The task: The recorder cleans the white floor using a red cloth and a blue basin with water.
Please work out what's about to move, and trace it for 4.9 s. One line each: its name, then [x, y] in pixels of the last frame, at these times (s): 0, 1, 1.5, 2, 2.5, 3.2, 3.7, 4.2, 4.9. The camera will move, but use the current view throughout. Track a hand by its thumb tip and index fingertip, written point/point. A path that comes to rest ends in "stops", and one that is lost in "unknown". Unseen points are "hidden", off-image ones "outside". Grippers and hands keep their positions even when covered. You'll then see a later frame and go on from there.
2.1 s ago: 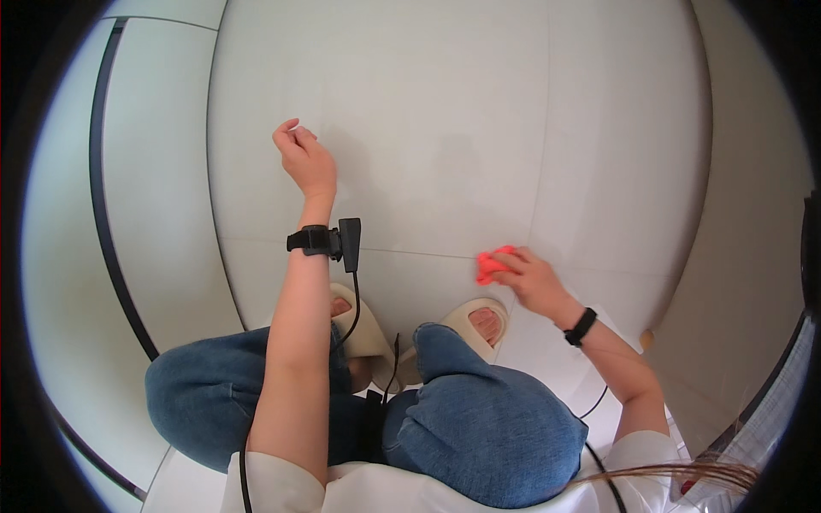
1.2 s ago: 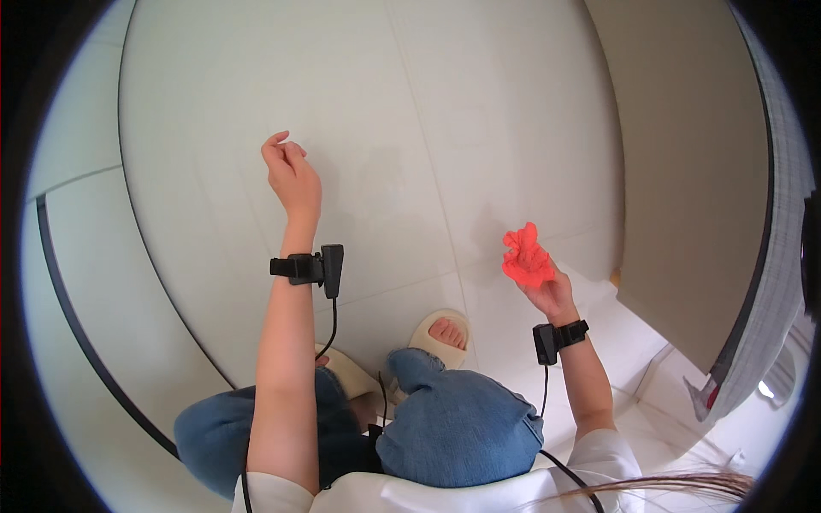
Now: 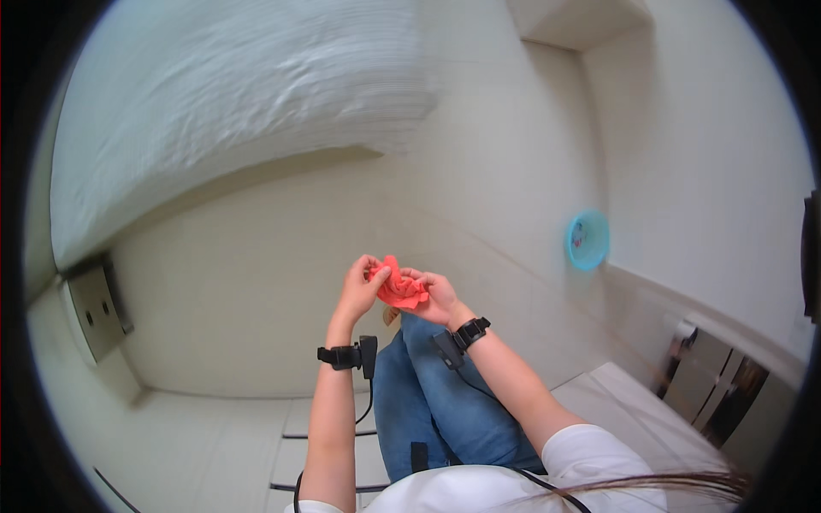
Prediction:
red cloth: [400, 286] [551, 238] [592, 232] [607, 210] [594, 200] [609, 187] [567, 175] [611, 184] [566, 171]
left hand: [386, 261]/[380, 260] [546, 203]/[537, 197] [586, 225]/[589, 215] [606, 199]/[607, 196] [594, 212]/[599, 211] [599, 184]/[603, 184] [554, 174]/[552, 174] [601, 167]/[600, 161] [552, 177]/[549, 178]
right hand: [415, 272]/[395, 266] [571, 255]/[564, 253] [606, 243]/[598, 245] [608, 234]/[607, 234] [593, 217]/[596, 207] [619, 195]/[623, 197] [571, 190]/[570, 186] [630, 197]/[633, 196] [574, 188]/[573, 183]

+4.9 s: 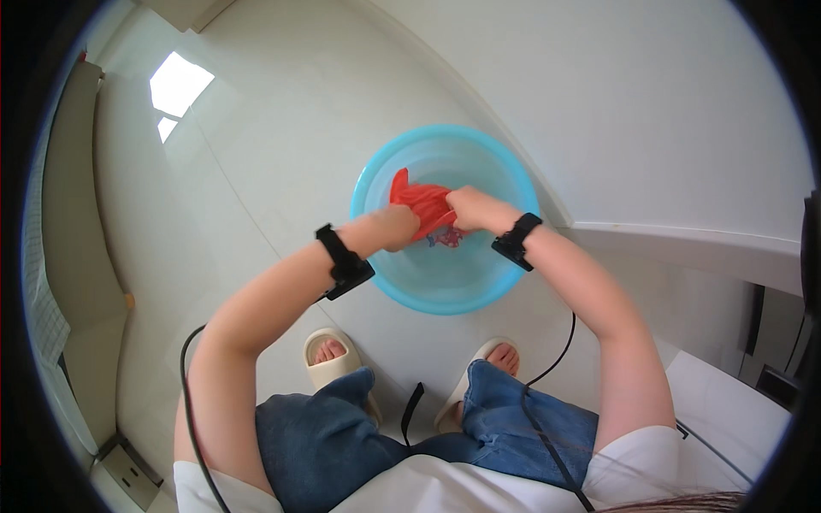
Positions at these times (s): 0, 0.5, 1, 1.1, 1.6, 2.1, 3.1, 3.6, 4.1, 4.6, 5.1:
red cloth: [425, 204] [486, 151] [430, 197] [440, 196] [453, 194] [428, 216] [439, 224] [449, 222] [450, 221] [448, 231] [441, 191]
left hand: [393, 234]/[397, 236] [461, 157]/[476, 151] [431, 185]/[432, 199] [449, 185]/[461, 206] [438, 211]/[451, 206] [429, 199]/[426, 197] [461, 237]/[467, 215] [460, 243]/[449, 225] [458, 230]/[445, 225] [440, 233]/[437, 230] [454, 220]/[445, 207]
right hand: [461, 219]/[460, 211] [476, 177]/[483, 137] [450, 201]/[458, 199] [451, 200]/[461, 199] [475, 156]/[491, 162] [439, 215]/[443, 217] [430, 178]/[434, 203] [444, 161]/[451, 201] [447, 151]/[456, 189] [448, 167]/[455, 202] [448, 140]/[433, 165]

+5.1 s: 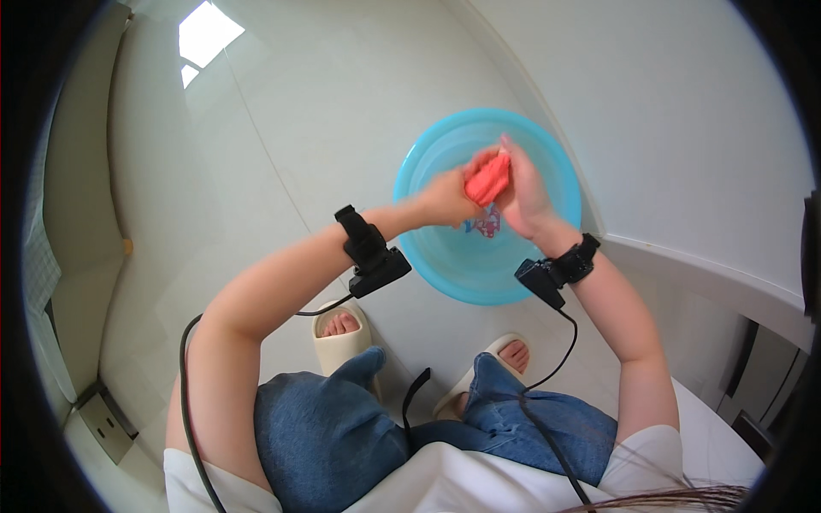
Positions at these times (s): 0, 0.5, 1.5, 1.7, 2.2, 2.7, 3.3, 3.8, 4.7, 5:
red cloth: [488, 180] [445, 124] [424, 149] [481, 159] [574, 254] [617, 212] [627, 215] [606, 286] [616, 311] [611, 311]
blue plastic basin: [488, 206] [488, 206] [506, 208] [582, 235] [621, 331] [653, 285] [651, 227] [660, 220] [732, 260] [732, 260]
left hand: [494, 211]/[485, 195] [435, 142]/[435, 116] [419, 178]/[423, 163] [479, 198]/[478, 181] [558, 283]/[556, 258] [611, 224]/[607, 209] [624, 224]/[625, 207] [601, 298]/[601, 278] [625, 277]/[591, 284] [628, 265]/[607, 268]
right hand: [507, 130]/[487, 152] [525, 197]/[528, 205] [558, 243]/[552, 236] [607, 270]/[597, 261] [631, 337]/[629, 318] [646, 306]/[641, 297] [653, 265]/[650, 261] [655, 257]/[650, 258] [640, 283]/[621, 279] [608, 324]/[598, 302]

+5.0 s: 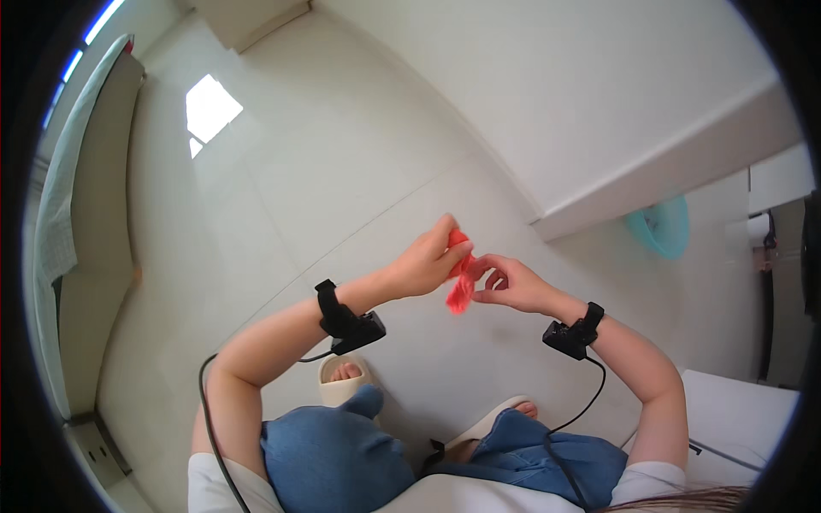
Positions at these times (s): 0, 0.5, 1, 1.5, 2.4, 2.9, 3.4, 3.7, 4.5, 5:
red cloth: [460, 274] [396, 207] [398, 215] [403, 231] [424, 237] [417, 222] [415, 229] [384, 207] [458, 131] [333, 202]
left hand: [472, 241]/[459, 244] [403, 188]/[390, 191] [387, 195]/[376, 197] [378, 206]/[364, 203] [415, 218]/[431, 222] [377, 199]/[389, 197] [370, 226]/[374, 208] [339, 215]/[342, 203] [326, 251]/[322, 249] [311, 255]/[311, 254]
right hand: [476, 289]/[475, 273] [408, 234]/[411, 229] [418, 211]/[419, 206] [447, 209]/[440, 208] [448, 200]/[436, 208] [452, 196]/[449, 185] [460, 227]/[454, 204] [437, 232]/[429, 226] [436, 126]/[443, 103] [323, 225]/[314, 213]

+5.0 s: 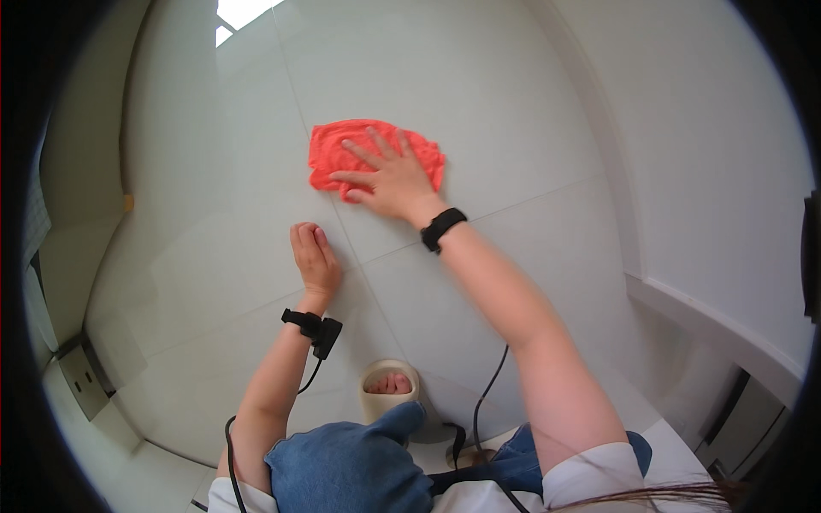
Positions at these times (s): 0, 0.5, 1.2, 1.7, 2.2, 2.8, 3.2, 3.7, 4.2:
red cloth: [375, 160] [568, 198] [613, 323] [605, 326] [634, 305] [623, 314] [635, 371] [555, 273] [482, 248]
left hand: [321, 227]/[320, 225] [316, 219]/[315, 218] [310, 215]/[307, 211] [308, 210]/[305, 206] [313, 210]/[309, 206] [310, 211]/[307, 206] [297, 216]/[295, 213] [278, 235]/[277, 235] [291, 246]/[289, 247]
right hand: [352, 189]/[340, 167] [533, 197]/[545, 170] [607, 313]/[622, 302] [597, 309]/[616, 301] [641, 277]/[655, 275] [625, 292]/[640, 288] [640, 355]/[645, 361] [528, 268]/[544, 245] [456, 268]/[445, 244]

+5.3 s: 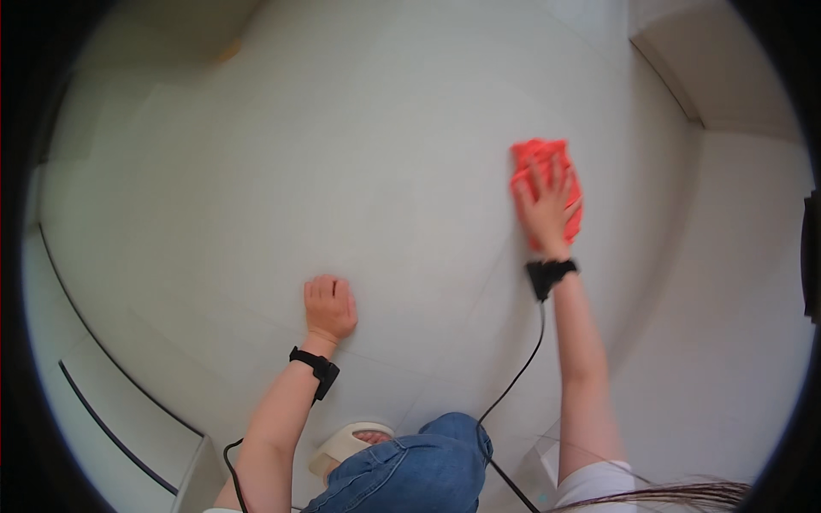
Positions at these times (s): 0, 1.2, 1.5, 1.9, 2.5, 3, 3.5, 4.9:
red cloth: [546, 191] [365, 13] [277, 202] [569, 115] [301, 183] [267, 124] [213, 328] [191, 348]
left hand: [347, 287]/[345, 283] [366, 298]/[365, 296] [369, 288]/[367, 284] [368, 263]/[367, 264] [258, 393]/[261, 393] [277, 391]/[281, 390] [279, 390]/[281, 390] [290, 383]/[284, 383]
right hand: [519, 181]/[533, 156] [335, 29]/[346, 6] [276, 221]/[257, 213] [539, 98]/[558, 75] [282, 200]/[280, 158] [246, 126]/[246, 95] [224, 345]/[212, 341] [199, 360]/[188, 358]

